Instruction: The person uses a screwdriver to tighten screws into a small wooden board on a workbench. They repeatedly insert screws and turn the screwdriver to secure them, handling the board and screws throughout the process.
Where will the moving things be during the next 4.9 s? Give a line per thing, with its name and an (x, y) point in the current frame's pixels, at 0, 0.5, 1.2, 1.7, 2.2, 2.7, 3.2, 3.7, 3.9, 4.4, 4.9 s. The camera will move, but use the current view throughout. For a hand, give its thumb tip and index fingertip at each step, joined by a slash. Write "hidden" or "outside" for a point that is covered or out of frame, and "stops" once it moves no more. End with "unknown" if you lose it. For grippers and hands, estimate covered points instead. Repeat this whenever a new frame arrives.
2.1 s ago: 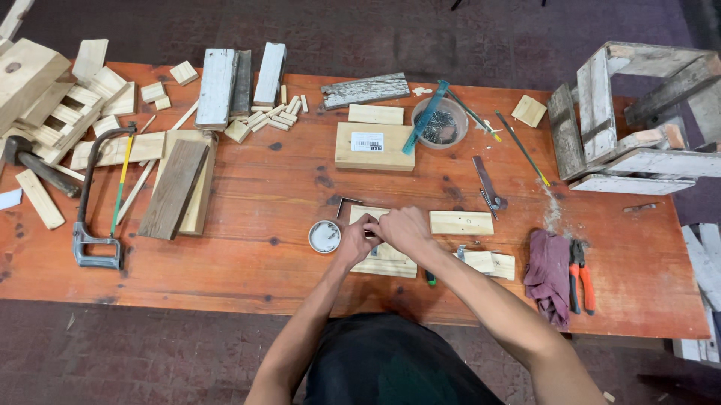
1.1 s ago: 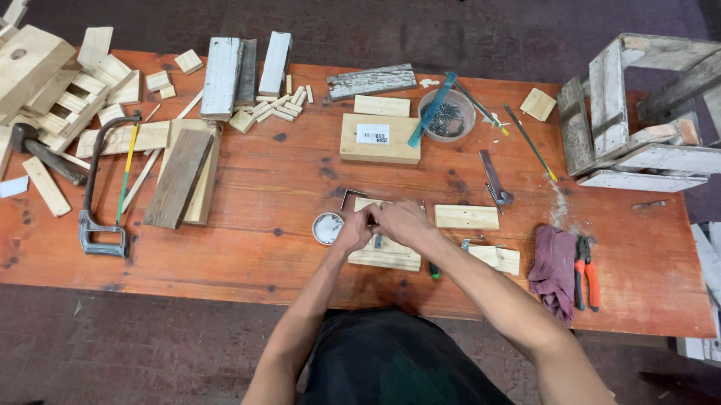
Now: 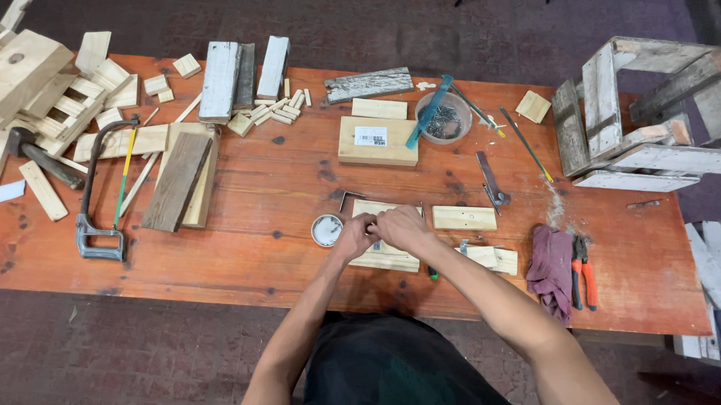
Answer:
right hand: (377, 226)/(386, 229) (385, 229)/(380, 215) (381, 209)/(389, 217) (377, 217)/(396, 221) (375, 216)/(388, 215) (376, 223)/(393, 223) (383, 226)/(383, 227) (375, 216)/(390, 227) (383, 221)/(392, 227) (377, 221)/(386, 220) (370, 212)/(388, 228)

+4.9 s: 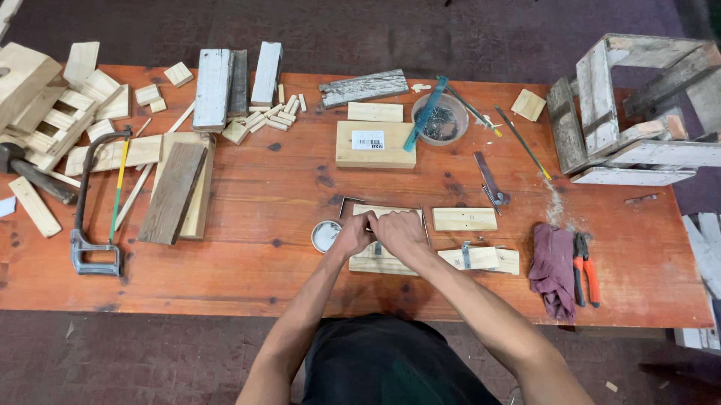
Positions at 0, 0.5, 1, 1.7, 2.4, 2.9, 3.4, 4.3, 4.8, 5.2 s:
yellow and black screwdriver: (372, 227) (373, 228) (370, 226) (373, 227) (420, 234) (415, 245) stops
small wooden board with bracket attached: (386, 249) (387, 247) (386, 247) (387, 249) (387, 245) (383, 247) (406, 231) (423, 212) (449, 210) (452, 214)
left hand: (380, 235)/(376, 231) (379, 236)/(372, 237) (379, 232)/(378, 224) (378, 234)/(373, 229) (370, 262)/(368, 230) (371, 265)/(366, 236) (398, 253)/(387, 224) (413, 232)/(403, 203) (438, 236)/(440, 206) (428, 221)/(441, 205)
right hand: (369, 217)/(388, 233) (386, 234)/(384, 229) (372, 217)/(389, 228) (375, 216)/(387, 229) (431, 244)/(429, 257) (418, 258)/(425, 257) (455, 237)/(454, 235) (488, 232)/(478, 210) (488, 236)/(480, 209) (475, 234)/(468, 208)

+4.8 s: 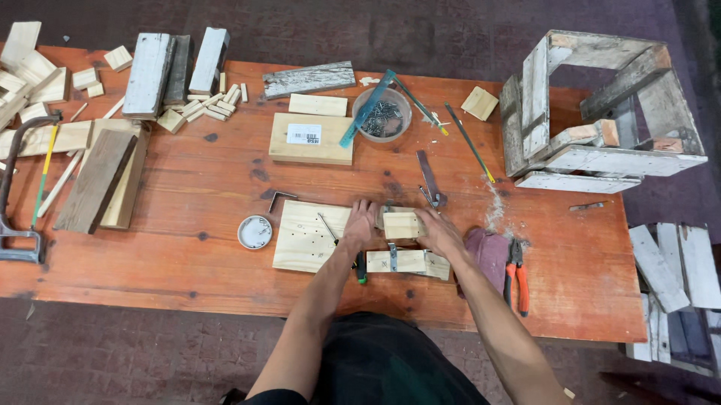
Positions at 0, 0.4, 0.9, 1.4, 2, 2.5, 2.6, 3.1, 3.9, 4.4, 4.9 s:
small wooden board with drilled holes: (407, 225) (386, 222) (322, 242) (301, 253) (295, 248) (300, 248) stops
metal L-shaped bracket: (276, 196) (276, 196) (276, 196) (276, 196) (276, 196) (280, 203) (291, 210) (313, 245) stops
left hand: (376, 236)/(379, 206) (358, 221)/(373, 205) (302, 223)/(307, 220) (282, 228)/(286, 227) (280, 225)/(283, 221) (279, 220)/(281, 212) (279, 229)/(285, 223) (305, 262)/(313, 253) (288, 272)/(302, 258) (291, 274)/(304, 260) (293, 276)/(305, 261)
right hand: (418, 239)/(413, 211) (403, 237)/(399, 209) (331, 263)/(336, 233) (302, 267)/(307, 240) (296, 265)/(302, 236) (303, 265)/(308, 235) (304, 264)/(309, 235) (311, 233)/(312, 237) (311, 234)/(310, 230) (312, 235)/(311, 230) (318, 236)/(316, 231)

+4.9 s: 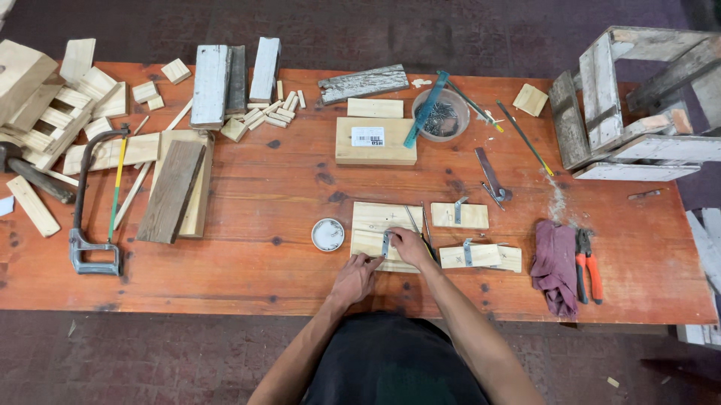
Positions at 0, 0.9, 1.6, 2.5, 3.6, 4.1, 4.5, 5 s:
left hand: (374, 275)/(382, 260) (374, 274)/(382, 259) (374, 273)/(382, 258) (373, 274)/(383, 259) (367, 271)/(370, 247) (323, 234)/(324, 229) (332, 238)/(329, 235) (354, 241)/(352, 237)
right hand: (391, 235)/(386, 231) (391, 236)/(386, 229) (394, 235)/(387, 230) (394, 237)/(386, 231) (397, 234)/(398, 215) (359, 256)/(356, 246) (363, 256)/(361, 247) (394, 253)/(391, 252)

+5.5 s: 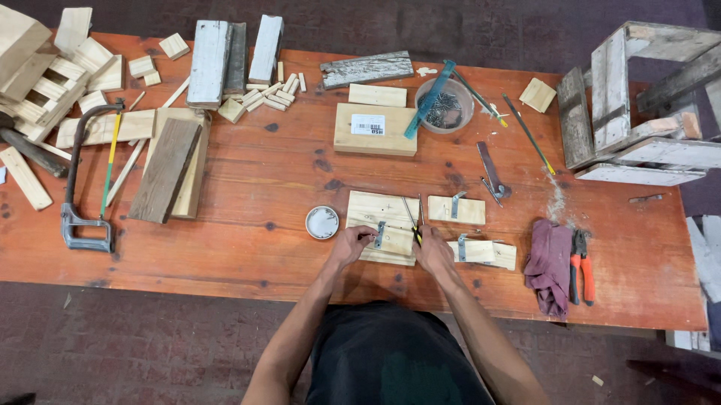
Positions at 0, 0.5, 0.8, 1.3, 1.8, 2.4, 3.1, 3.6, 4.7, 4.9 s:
yellow and black screwdriver: (416, 231) (419, 232) (431, 225) (405, 246) (397, 241) (393, 240) (385, 239) (376, 239) stops
right hand: (413, 244)/(419, 231) (413, 244)/(423, 238) (423, 230)/(430, 226) (406, 249)/(405, 239) (401, 243)/(398, 235) (399, 243)/(395, 236) (391, 244)/(391, 232) (375, 238)/(391, 235) (377, 241)/(381, 230) (388, 242)/(388, 242)

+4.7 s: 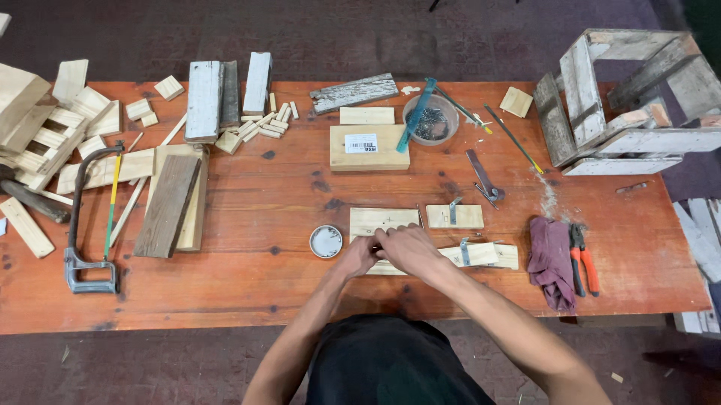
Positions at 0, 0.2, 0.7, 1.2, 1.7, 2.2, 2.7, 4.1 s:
small wooden board with drilled holes: (381, 250) (381, 250) (381, 250) (381, 250) (381, 250) (381, 250) (389, 269) (384, 253)
left hand: (383, 253)/(385, 250) (384, 255)/(388, 252) (384, 253)/(378, 248) (385, 254)/(387, 251) (387, 255)/(379, 248) (386, 253)/(385, 255) (389, 258)/(382, 250) (376, 262)/(373, 232)
right hand: (381, 252)/(384, 240) (392, 251)/(391, 252) (372, 240)/(390, 249) (388, 247)/(390, 248) (369, 238)/(390, 247) (391, 242)/(395, 250) (378, 247)/(388, 245) (399, 252)/(397, 249)

